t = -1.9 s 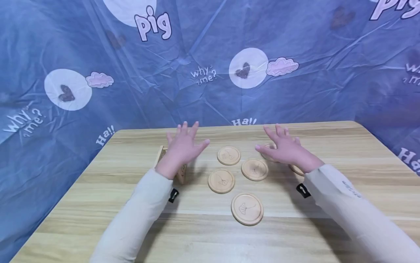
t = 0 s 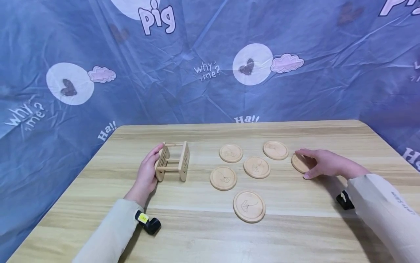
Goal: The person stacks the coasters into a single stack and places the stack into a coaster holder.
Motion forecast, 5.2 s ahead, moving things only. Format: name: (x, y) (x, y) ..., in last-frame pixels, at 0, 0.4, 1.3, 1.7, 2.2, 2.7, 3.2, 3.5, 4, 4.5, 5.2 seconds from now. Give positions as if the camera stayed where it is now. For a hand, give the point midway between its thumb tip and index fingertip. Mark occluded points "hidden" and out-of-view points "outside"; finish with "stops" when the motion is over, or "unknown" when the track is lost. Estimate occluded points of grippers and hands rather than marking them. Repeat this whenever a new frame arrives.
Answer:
round wooden coaster: (304, 163) (304, 163) (289, 165) (275, 173) (259, 186) (251, 200) (249, 205) stops
right hand: (305, 166) (305, 165) (289, 169) (276, 178) (261, 190) (252, 205) (251, 211) (251, 210) (249, 206) (253, 186) (266, 159)

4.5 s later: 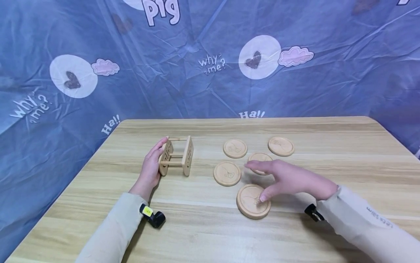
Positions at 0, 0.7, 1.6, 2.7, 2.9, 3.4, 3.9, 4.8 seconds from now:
right hand: (258, 183) (272, 156) (280, 143) (279, 141) (279, 142) (278, 144) (278, 149) (281, 145)

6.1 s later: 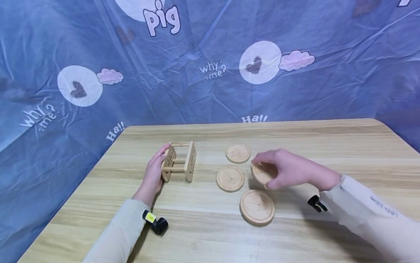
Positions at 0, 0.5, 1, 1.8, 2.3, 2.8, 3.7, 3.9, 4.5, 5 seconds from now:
round wooden coaster: (265, 172) (262, 187) (258, 200) (257, 206) stops
right hand: (264, 177) (261, 191) (257, 204) (255, 213) (254, 213) (252, 206) (262, 168) (264, 166) (263, 168) (263, 170)

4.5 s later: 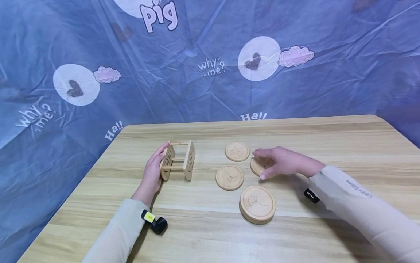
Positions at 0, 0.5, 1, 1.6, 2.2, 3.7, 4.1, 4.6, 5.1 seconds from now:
round wooden coaster: (264, 166) (264, 166) (264, 166) (265, 166) (265, 167) (262, 182) (258, 195) (258, 199) (257, 200)
right hand: (262, 166) (263, 168) (263, 171) (264, 171) (264, 173) (260, 188) (256, 200) (256, 207) (255, 208)

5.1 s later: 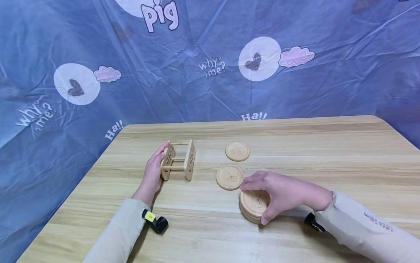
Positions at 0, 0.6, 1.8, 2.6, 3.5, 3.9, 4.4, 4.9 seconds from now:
right hand: (255, 208) (256, 208) (247, 161) (240, 151) (239, 155) stops

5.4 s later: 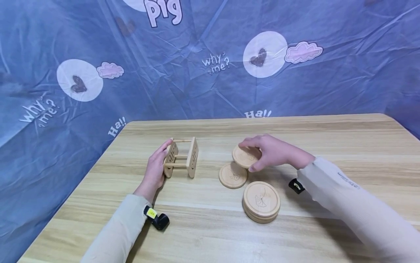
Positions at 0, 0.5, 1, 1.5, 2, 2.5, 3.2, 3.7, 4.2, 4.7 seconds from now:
round wooden coaster: (247, 156) (253, 167) (260, 182) (263, 194) stops
right hand: (249, 158) (256, 169) (265, 184) (267, 197) (267, 201) (267, 201) (261, 189) (247, 170) (238, 165) (237, 170)

